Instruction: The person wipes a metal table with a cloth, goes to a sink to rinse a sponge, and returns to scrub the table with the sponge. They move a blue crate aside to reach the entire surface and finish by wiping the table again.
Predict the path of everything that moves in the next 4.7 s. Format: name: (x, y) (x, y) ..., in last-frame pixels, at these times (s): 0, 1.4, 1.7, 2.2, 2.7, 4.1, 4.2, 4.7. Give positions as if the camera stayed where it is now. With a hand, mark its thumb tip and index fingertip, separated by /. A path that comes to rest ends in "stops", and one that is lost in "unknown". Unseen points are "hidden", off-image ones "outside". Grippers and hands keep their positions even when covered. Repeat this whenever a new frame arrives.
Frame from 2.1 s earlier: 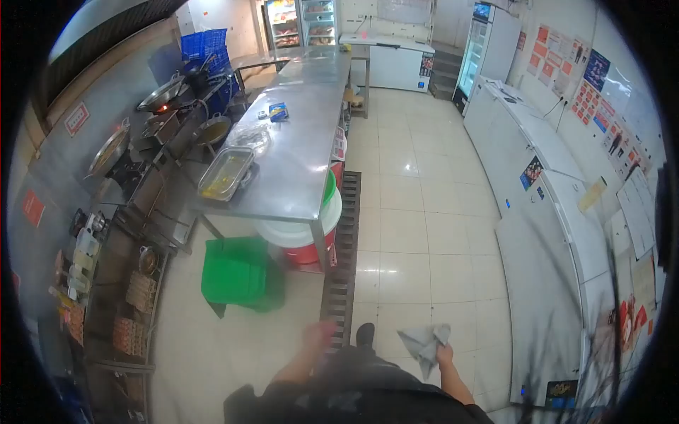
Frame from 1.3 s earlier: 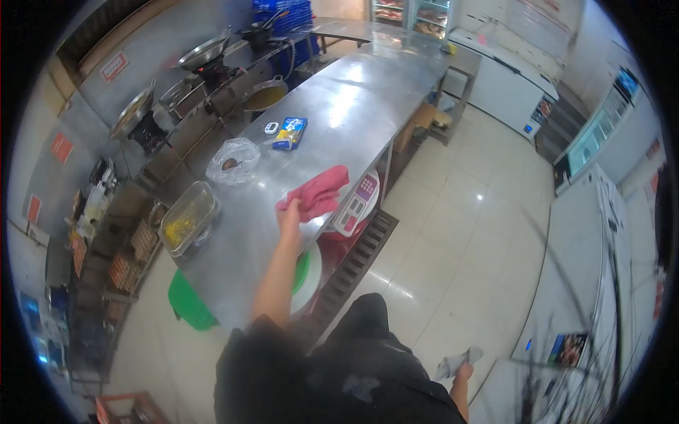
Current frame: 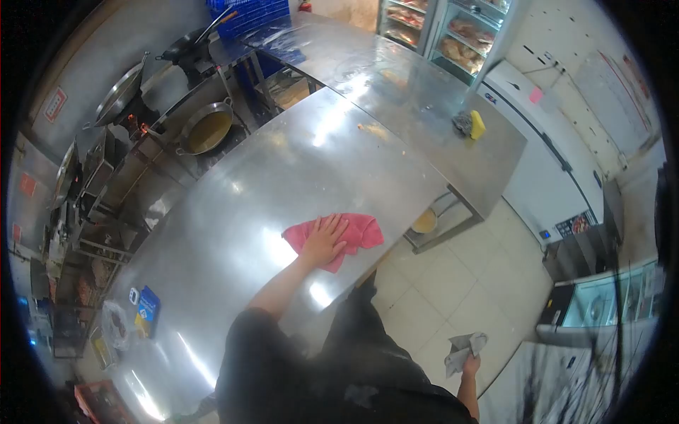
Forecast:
pink cloth: (337, 236) (435, 174) (387, 133) (318, 86) (361, 116) (509, 142) (508, 138) (501, 126)
grey cloth: (465, 351) (475, 266) (477, 277) (477, 288) (486, 262) (557, 212) (563, 188) (557, 133)
left hand: (344, 241)/(345, 220) (427, 189)/(435, 175) (378, 132)/(381, 120) (321, 90)/(318, 83) (361, 137)/(362, 125) (514, 153)/(507, 136) (512, 146)/(504, 131) (506, 132)/(497, 123)
right hand: (468, 353)/(470, 351) (485, 268)/(485, 268) (486, 281)/(487, 280) (487, 292)/(487, 291) (497, 271)/(499, 270) (562, 211)/(559, 213) (568, 187)/(566, 190) (565, 134)/(568, 139)

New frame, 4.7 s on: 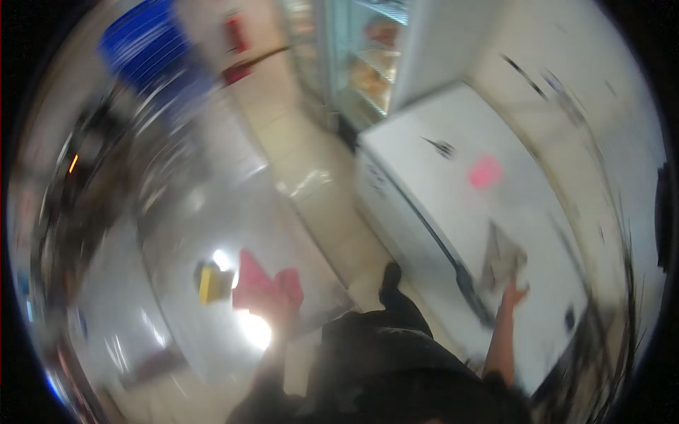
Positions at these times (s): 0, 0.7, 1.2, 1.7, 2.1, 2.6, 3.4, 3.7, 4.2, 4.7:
pink cloth: (265, 288) (230, 222) (148, 210) (212, 95) (211, 198) (210, 88) (175, 107) (193, 63) (143, 163) (194, 65)
left hand: (284, 293)/(253, 286) (247, 221)/(221, 231) (158, 205)/(146, 212) (206, 101)/(198, 99) (223, 193)/(209, 194) (220, 79)/(211, 82) (183, 101)/(176, 104) (190, 65)/(192, 68) (149, 156)/(140, 162) (198, 63)/(195, 64)
right hand: (514, 273)/(521, 278) (344, 142)/(341, 128) (291, 89)/(290, 84) (266, 87)/(265, 85) (277, 75)/(278, 75) (275, 56)/(275, 58) (235, 52)/(237, 53) (236, 56)/(237, 57) (234, 55)/(236, 56) (240, 52)/(243, 53)

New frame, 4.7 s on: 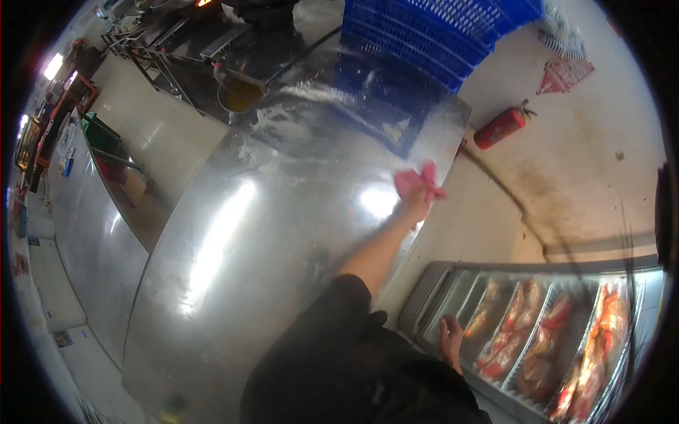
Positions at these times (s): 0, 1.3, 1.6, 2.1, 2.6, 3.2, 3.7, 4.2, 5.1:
pink cloth: (419, 184) (271, 101) (363, 84) (489, 139) (413, 76) (327, 57) (483, 109) (352, 65) (500, 137)
left hand: (425, 194)/(423, 180) (286, 102)/(276, 91) (371, 94)/(371, 81) (487, 128)/(480, 121) (425, 75)/(398, 68) (335, 52)/(322, 45) (485, 110)/(479, 105) (360, 60)/(350, 55) (495, 139)/(495, 132)
right hand: (444, 323)/(445, 321) (471, 214)/(471, 214) (478, 185)/(478, 186) (486, 211)/(484, 212) (478, 206)/(477, 208) (486, 207)/(486, 208) (487, 206)/(487, 206) (476, 214)/(476, 216) (489, 211)/(489, 210)

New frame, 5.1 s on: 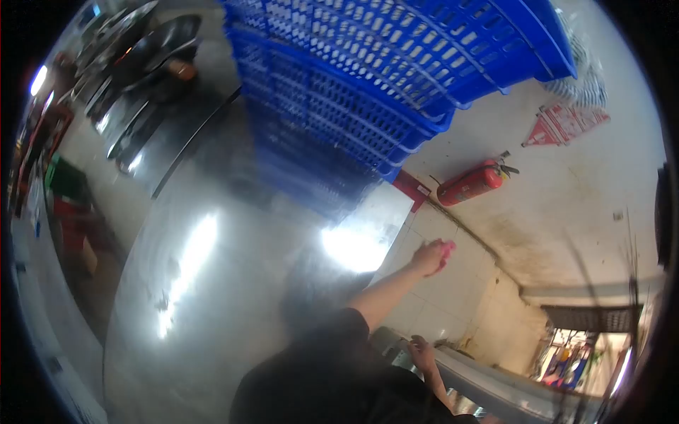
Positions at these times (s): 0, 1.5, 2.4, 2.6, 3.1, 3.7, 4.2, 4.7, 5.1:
pink cloth: (442, 253) outside outside outside hidden hidden hidden hidden hidden
yellow sponge with steel scourer: outside outside outside outside outside outside outside (244, 401) (261, 392)
left hand: (438, 251)/(441, 237) outside outside unknown
right hand: (408, 344)/(413, 337) outside outside outside outside outside outside (231, 406)/(241, 400) (246, 399)/(255, 394)

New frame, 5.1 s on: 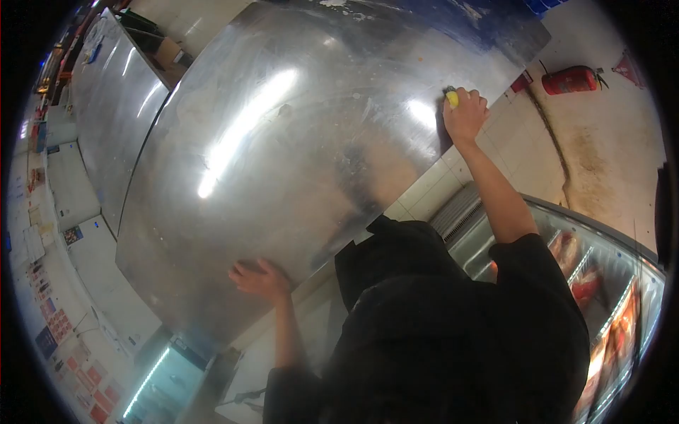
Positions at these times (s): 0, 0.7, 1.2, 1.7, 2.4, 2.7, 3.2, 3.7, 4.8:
yellow sponge with steel scourer: (452, 99) (478, 83) (381, 187) (478, 115) (572, 168) (578, 209) (568, 232) (580, 254) (563, 316)
left hand: (259, 260)/(236, 263) (256, 264)/(230, 271) (261, 268)/(236, 272) (443, 109)/(413, 86) (567, 76)/(566, 58) (602, 89)/(604, 77) (581, 126)/(577, 122) (607, 191)/(605, 187) (587, 300)/(587, 297)
right hand: (432, 103)/(446, 97) (466, 82)/(487, 73) (374, 204)/(376, 177) (479, 133)/(481, 113) (574, 163)/(571, 168) (584, 209)/(580, 208) (571, 241)/(572, 236) (581, 263)/(581, 259) (565, 318)/(562, 319)

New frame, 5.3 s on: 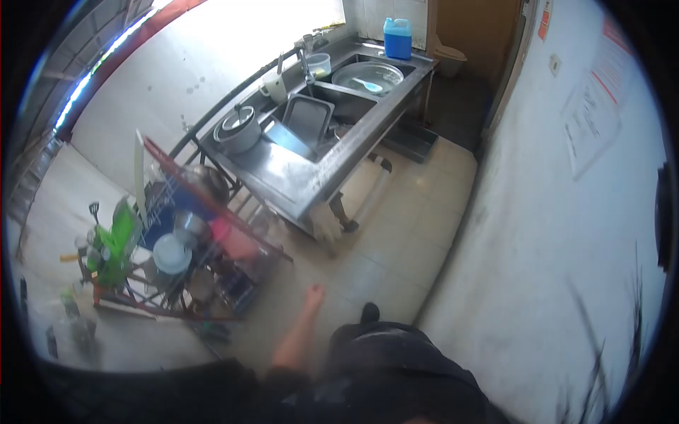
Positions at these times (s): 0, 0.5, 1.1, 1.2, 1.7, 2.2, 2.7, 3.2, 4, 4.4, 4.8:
yellow sponge with steel scourer: hidden hidden (395, 75) (388, 72) (339, 76) (323, 86) (306, 96) (308, 96) (334, 103) (319, 109) (261, 173)
left hand: (322, 286)/(320, 285) (337, 145)/(337, 145) (322, 72)/(315, 76) (317, 70)/(307, 76) (305, 92)/(308, 87) (312, 88)/(303, 92) (315, 89)/(306, 89) (311, 74)/(313, 78) (327, 105)/(322, 108) (368, 261)/(369, 270) (429, 312)/(434, 310)
right hand: (460, 339)/(466, 339) (432, 229)/(438, 231) (393, 77)/(395, 75) (386, 74)/(386, 72) (339, 75)/(337, 77) (309, 89)/(306, 95) (310, 90)/(306, 95) (314, 90)/(312, 95) (339, 107)/(332, 103) (318, 112)/(315, 109) (256, 158)/(250, 168)

